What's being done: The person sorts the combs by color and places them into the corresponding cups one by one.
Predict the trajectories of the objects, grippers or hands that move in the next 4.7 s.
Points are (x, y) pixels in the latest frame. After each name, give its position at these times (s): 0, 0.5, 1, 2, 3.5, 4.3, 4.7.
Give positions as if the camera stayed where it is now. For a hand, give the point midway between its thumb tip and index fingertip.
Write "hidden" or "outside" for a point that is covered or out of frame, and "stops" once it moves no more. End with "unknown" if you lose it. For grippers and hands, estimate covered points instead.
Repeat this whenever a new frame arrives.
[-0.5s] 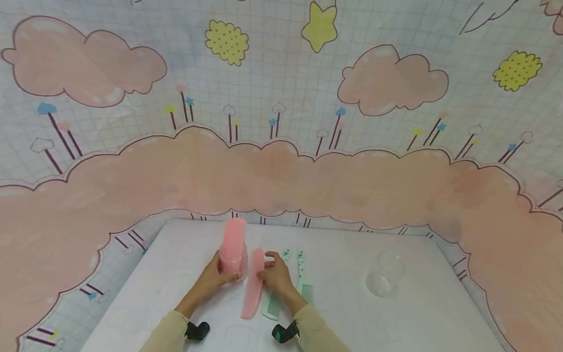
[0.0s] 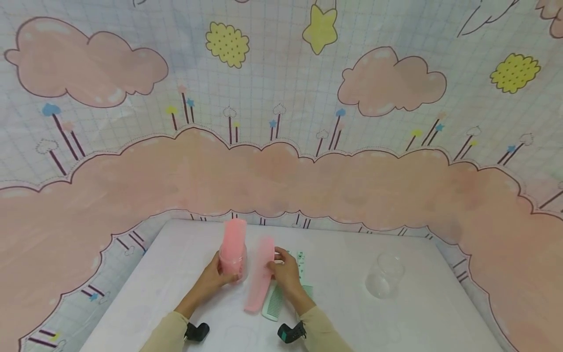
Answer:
pink comb: (261, 276) (267, 267) (269, 259) (268, 235) (241, 234) (238, 238) (237, 238)
right hand: (264, 255) (271, 250) (274, 241) (272, 223) (246, 221) (242, 226) (240, 227)

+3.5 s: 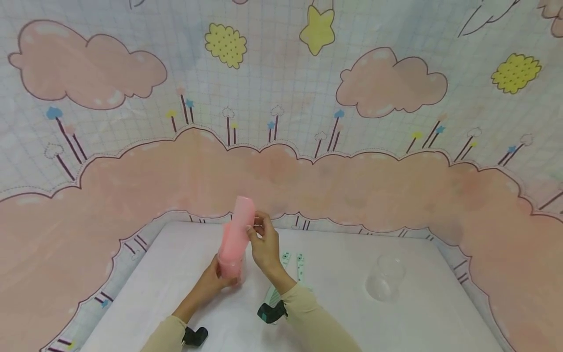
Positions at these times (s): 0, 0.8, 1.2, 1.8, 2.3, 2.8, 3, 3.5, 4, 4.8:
pink comb: (238, 234) (235, 238) (233, 238) (231, 240) (231, 241) (231, 242) (230, 241) (229, 244) stops
right hand: (243, 221) (239, 226) (237, 227) (233, 229) (232, 230) (231, 232) (232, 233) (231, 238) (231, 241) (235, 242)

